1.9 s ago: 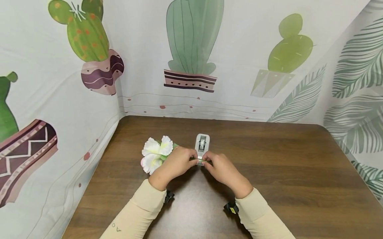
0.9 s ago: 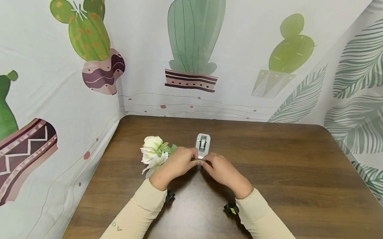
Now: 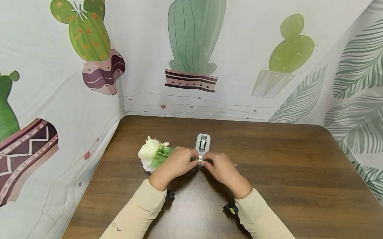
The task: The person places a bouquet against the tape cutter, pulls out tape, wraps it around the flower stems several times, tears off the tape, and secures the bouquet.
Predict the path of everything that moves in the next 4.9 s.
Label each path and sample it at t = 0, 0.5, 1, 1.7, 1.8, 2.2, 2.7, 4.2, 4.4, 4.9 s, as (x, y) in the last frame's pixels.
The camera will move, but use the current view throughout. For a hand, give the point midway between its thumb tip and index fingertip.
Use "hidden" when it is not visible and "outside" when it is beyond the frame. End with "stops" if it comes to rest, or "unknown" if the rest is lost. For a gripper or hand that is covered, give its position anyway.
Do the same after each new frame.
left hand: (194, 160) (195, 161) (194, 161) (196, 161) (196, 161) (194, 161) (194, 162) (194, 165) (193, 166) (192, 169)

